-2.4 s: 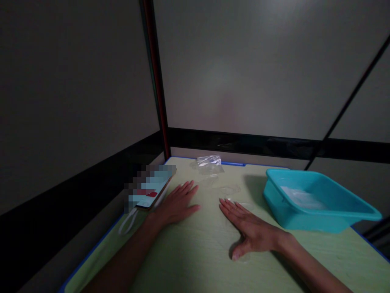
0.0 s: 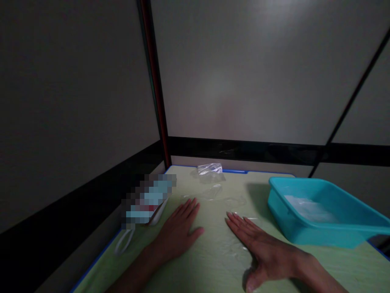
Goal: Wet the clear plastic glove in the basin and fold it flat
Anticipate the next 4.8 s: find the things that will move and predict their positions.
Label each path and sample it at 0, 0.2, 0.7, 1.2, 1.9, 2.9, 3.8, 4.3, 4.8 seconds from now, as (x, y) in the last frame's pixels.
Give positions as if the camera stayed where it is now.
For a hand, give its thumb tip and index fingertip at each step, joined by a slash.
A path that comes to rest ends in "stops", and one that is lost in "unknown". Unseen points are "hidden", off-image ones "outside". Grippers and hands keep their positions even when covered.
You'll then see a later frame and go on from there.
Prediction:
right hand: outside/(231, 221) (240, 250)/(231, 207) (219, 223)/(223, 199) unknown

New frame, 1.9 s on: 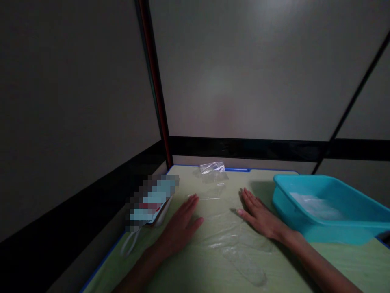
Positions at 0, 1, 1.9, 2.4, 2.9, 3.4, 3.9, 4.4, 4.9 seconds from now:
clear plastic glove: (222, 221) (218, 223) (218, 222) (217, 227) (217, 230) (214, 235) (213, 232) (212, 225) (215, 225)
left hand: (200, 219)/(198, 199) (202, 225)/(204, 207) (191, 198)/(197, 191) (190, 193)/(195, 190) (203, 207)/(207, 197) (211, 221)/(213, 203) (208, 220)/(209, 203) (208, 216)/(209, 198) (210, 220)/(210, 199)
right hand: (237, 212)/(241, 193) (231, 247)/(222, 206) (221, 188)/(222, 190) (227, 191)/(223, 183) (226, 217)/(218, 200) (214, 230)/(212, 204) (213, 229)/(213, 203) (212, 221)/(212, 198) (218, 223)/(219, 197)

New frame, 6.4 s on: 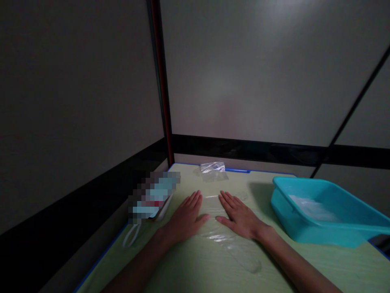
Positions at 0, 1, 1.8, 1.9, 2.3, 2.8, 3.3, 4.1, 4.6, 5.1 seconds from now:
clear plastic glove: (214, 223) (216, 222) (217, 220) (217, 221) (217, 221) (219, 220) (227, 222) (229, 225) (231, 224) (231, 219)
left hand: (208, 217)/(203, 197) (207, 221)/(201, 195) (206, 216)/(206, 192) (207, 220)/(206, 192) (208, 224)/(206, 193) (208, 210)/(212, 202) (221, 219)/(222, 216) (223, 222)/(224, 217) (222, 219)/(228, 220) (223, 219)/(228, 221)
right hand: (219, 220)/(218, 196) (221, 212)/(224, 190) (227, 207)/(226, 191) (224, 212)/(224, 192) (225, 216)/(224, 192) (238, 247)/(239, 251) (248, 263)/(246, 262) (281, 288)/(276, 277) (276, 274)/(269, 279) (262, 244)/(262, 245)

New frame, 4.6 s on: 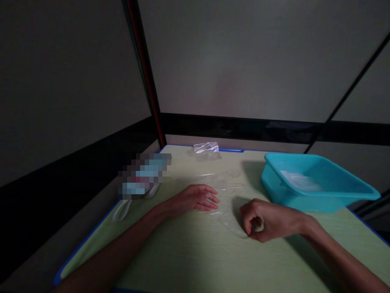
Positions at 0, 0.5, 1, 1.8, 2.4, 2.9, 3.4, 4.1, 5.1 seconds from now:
clear plastic glove: (219, 199) (219, 194) (216, 191) (213, 185) (213, 186) stops
left hand: (211, 194)/(217, 195) (211, 194)/(217, 196) (210, 192)/(215, 189) (212, 218)/(228, 197) (214, 226)/(230, 203) (217, 224)/(231, 201) (219, 227)/(232, 205) (219, 228)/(232, 206) (216, 234)/(229, 206)
right hand: (259, 237)/(252, 242) (248, 214)/(248, 215) (235, 190)/(236, 181) (238, 199)/(224, 189) (238, 200)/(222, 188) (238, 200)/(223, 188) (237, 199)/(223, 188) (229, 200)/(218, 185) (225, 205)/(219, 185)

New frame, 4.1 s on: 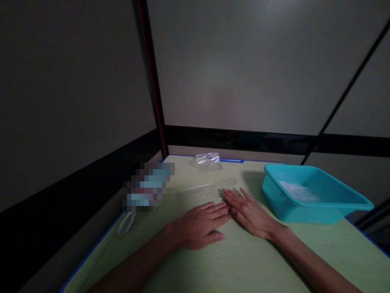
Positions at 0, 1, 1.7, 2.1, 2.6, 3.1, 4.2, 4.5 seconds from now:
clear plastic glove: (213, 197) (214, 198) (211, 204) (213, 203) (213, 203) (218, 214) (222, 233) (222, 233)
left hand: (224, 240)/(236, 217) (221, 246)/(233, 217) (198, 200)/(196, 186) (196, 199)/(194, 185) (190, 209)/(205, 197) (198, 222)/(216, 220) (188, 199)/(201, 183) (188, 197)/(200, 183)

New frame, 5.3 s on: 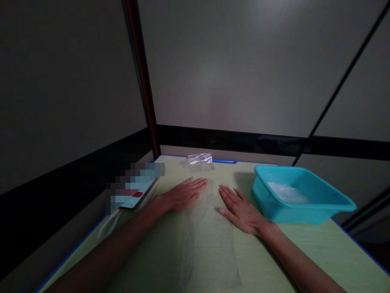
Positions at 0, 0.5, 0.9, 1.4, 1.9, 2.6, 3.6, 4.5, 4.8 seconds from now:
left hand: (200, 194)/(209, 184) (200, 196)/(217, 198) (201, 194)/(217, 193) (207, 199)/(221, 197) (187, 177)/(208, 186) (177, 173)/(199, 179) (192, 185)/(215, 205) (210, 234)/(221, 217) (211, 250)/(225, 223)
right hand: (221, 211)/(218, 190) (226, 197)/(213, 186) (233, 189)/(218, 179) (221, 204)/(213, 184) (241, 181)/(225, 174) (243, 182)/(231, 182) (252, 290)/outside (256, 276)/(247, 288) (254, 265)/(246, 274)

